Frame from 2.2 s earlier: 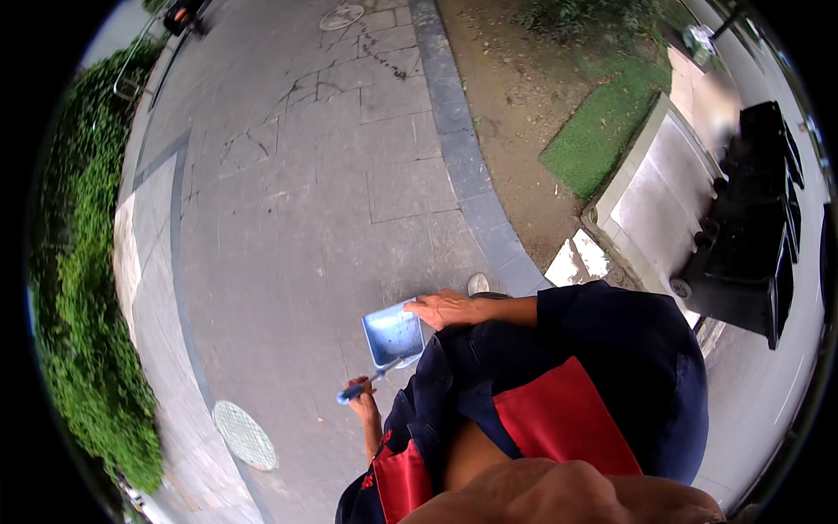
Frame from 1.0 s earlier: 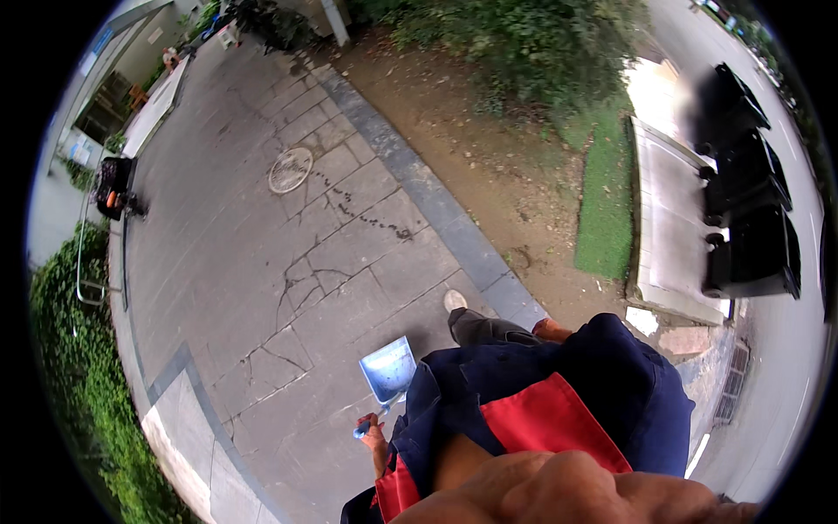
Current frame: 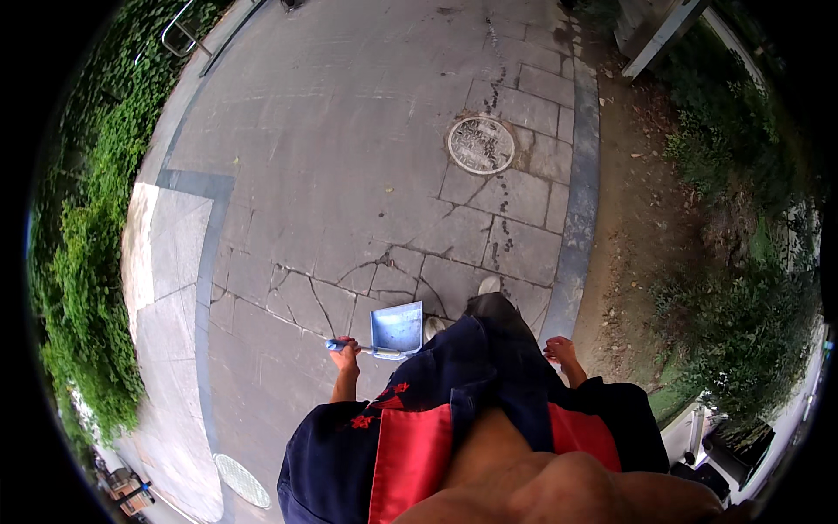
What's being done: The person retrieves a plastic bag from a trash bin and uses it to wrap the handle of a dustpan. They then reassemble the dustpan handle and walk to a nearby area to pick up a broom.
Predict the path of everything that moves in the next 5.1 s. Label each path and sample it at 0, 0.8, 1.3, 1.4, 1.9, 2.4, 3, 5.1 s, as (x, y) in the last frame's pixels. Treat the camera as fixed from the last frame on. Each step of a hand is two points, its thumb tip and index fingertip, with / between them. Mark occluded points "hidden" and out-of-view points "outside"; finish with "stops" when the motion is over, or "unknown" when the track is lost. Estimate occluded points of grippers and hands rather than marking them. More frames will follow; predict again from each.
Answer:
blue long-handled dustpan: (395, 330) (402, 127) (409, 45) (409, 34) outside outside outside outside
left hand: (354, 343)/(349, 340) (362, 141)/(359, 139) (380, 50)/(377, 49) (381, 43)/(378, 41) (388, 1)/outside outside outside outside
right hand: (548, 343)/(547, 342) (498, 96)/(495, 98) (530, 113)/(530, 117) (522, 102)/(524, 105) outside (503, 0)/(502, 1) outside outside

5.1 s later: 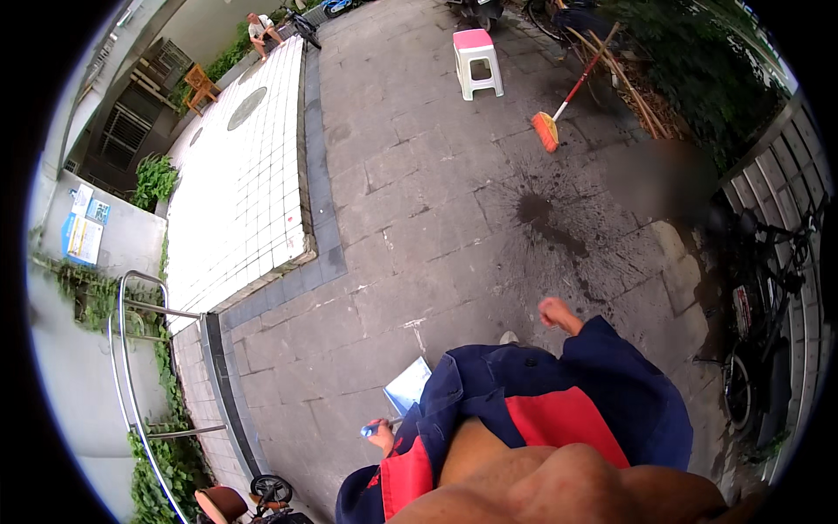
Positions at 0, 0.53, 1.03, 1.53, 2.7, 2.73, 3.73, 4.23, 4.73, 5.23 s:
blue long-handled dustpan: (407, 389) (394, 287) (371, 197) (386, 138) (430, 61) (430, 61) (442, 73) stops
left hand: (387, 418)/(380, 418) (356, 304)/(353, 303) (338, 199)/(334, 196) (350, 124)/(347, 121) (402, 42)/(401, 40) (403, 43)/(402, 41) (473, 15)/(477, 20) (464, 22)/(469, 28) (475, 13)/(480, 15) (486, 35)/(488, 39)
right hand: (545, 311)/(543, 311) (517, 239)/(514, 242) (495, 199)/(492, 200) (491, 115)/(490, 116) (506, 57)/(507, 58) (507, 55)/(508, 57) (457, 44)/(458, 46) (450, 35)/(451, 37) (464, 27)/(464, 29) (523, 39)/(524, 41)

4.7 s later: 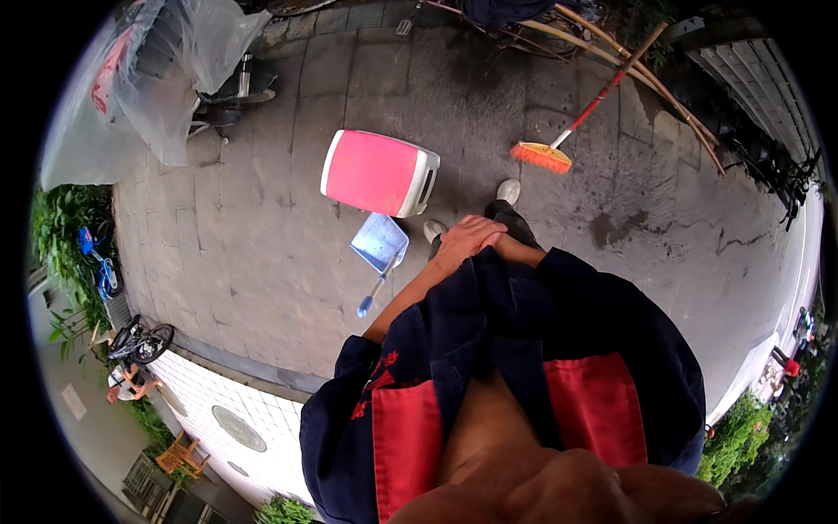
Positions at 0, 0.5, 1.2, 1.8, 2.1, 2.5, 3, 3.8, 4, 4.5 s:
orange broom with red handle: (587, 111) (587, 111) (587, 111) (587, 111) (587, 111) (587, 111) (604, 100) (625, 111) (626, 112) (594, 122)
left hand: (498, 236)/(505, 228) (471, 200)/(468, 196) (484, 118)/(482, 117) (471, 104)/(473, 107) (467, 101)/(469, 105) (472, 96)/(475, 99) (487, 96)/(487, 100) (507, 143)/(507, 143) (512, 148)/(512, 147) (579, 148)/(574, 121)
right hand: (468, 253)/(462, 248) (557, 166)/(552, 163) (561, 134)/(558, 133) (561, 48)/(557, 49) (566, 46)/(559, 47) (565, 54)/(561, 58) (633, 53)/(636, 59) (663, 76)/(665, 82) (658, 78)/(662, 86) (623, 108)/(626, 114)

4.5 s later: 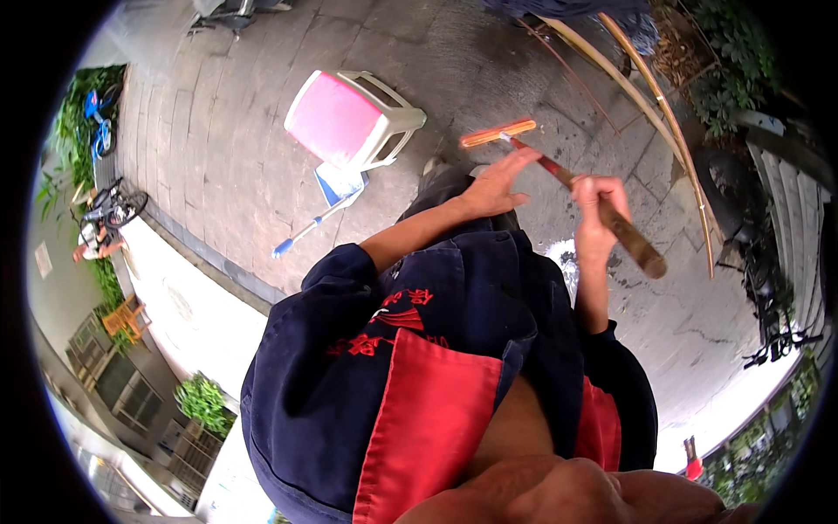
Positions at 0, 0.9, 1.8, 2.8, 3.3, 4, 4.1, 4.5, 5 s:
orange broom with red handle: (557, 170) (345, 170) (337, 164) stops
left hand: (527, 189)/(535, 158) (340, 170)/(339, 162) (416, 200)/(418, 196) (477, 146)/(478, 142) (445, 139)/(445, 137) (463, 221)/(462, 217) (465, 236)/(463, 232) (462, 265)/(458, 260) (373, 255)/(358, 252)
right hand: (584, 179)/(585, 189) (472, 228)/(474, 219) (609, 166)/(607, 161) (613, 101)/(610, 98) (600, 104)/(597, 103) (592, 134)/(589, 131) (589, 134)/(586, 133) (559, 127)/(556, 125) (485, 154)/(482, 150)

